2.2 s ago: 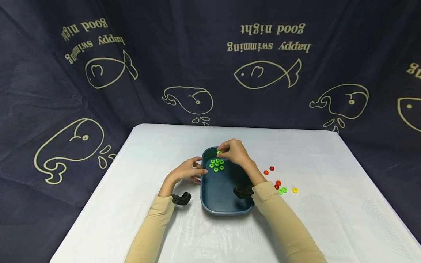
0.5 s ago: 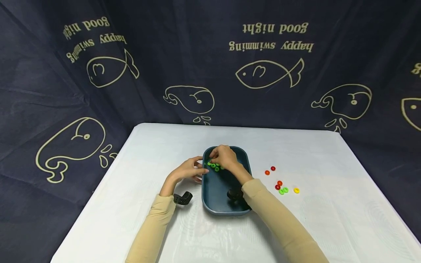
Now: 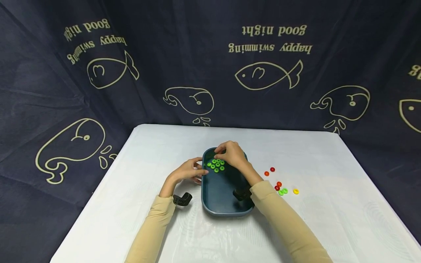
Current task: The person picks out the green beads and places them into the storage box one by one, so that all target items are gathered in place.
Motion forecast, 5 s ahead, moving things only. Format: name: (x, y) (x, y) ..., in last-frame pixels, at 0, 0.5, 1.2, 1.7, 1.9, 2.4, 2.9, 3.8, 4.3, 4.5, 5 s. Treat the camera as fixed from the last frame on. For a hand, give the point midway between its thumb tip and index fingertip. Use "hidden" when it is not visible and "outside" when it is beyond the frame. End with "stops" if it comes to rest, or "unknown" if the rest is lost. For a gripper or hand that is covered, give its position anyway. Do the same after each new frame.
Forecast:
green ring bead: (285, 191) (285, 191) (285, 191) (285, 191) (285, 191) (285, 191) (285, 191) (285, 191) (285, 190) (285, 189) (287, 180)
right hand: (215, 155) (225, 151) (248, 152) (264, 156) (270, 158) (281, 167) (285, 176) (288, 191) (287, 192) (286, 191) (289, 182)

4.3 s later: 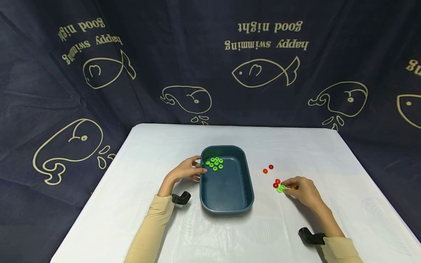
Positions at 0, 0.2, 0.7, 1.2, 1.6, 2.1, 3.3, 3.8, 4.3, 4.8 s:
green ring bead: (283, 187) (283, 187) (285, 177) (278, 168) (270, 158) (254, 147) (224, 148) (221, 155) (224, 163) (225, 165)
right hand: (285, 189) (284, 189) (287, 179) (279, 170) (272, 160) (256, 149) (224, 149) (221, 157) (224, 165) (223, 161)

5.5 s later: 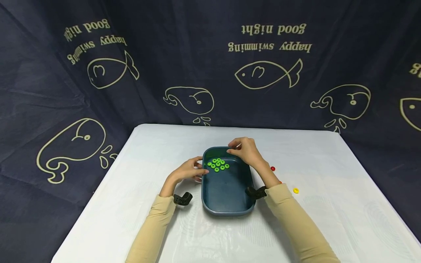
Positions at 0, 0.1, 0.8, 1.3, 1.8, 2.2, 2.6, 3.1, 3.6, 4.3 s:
right hand: (228, 149) (230, 148) (247, 146) (263, 148) (277, 156) (287, 166) (287, 177) (285, 185) (282, 192) (285, 188)

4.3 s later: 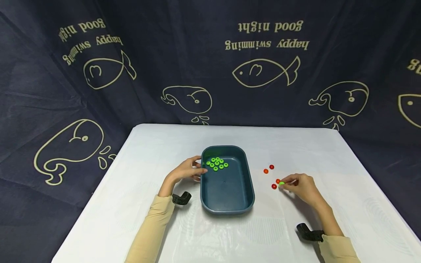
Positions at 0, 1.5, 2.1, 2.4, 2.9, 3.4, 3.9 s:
green ring bead: (282, 183) (246, 144) (226, 150) (223, 155) (224, 160) stops
right hand: (283, 186) (246, 146) (226, 151) (223, 156) (224, 162) (226, 164) (223, 159)

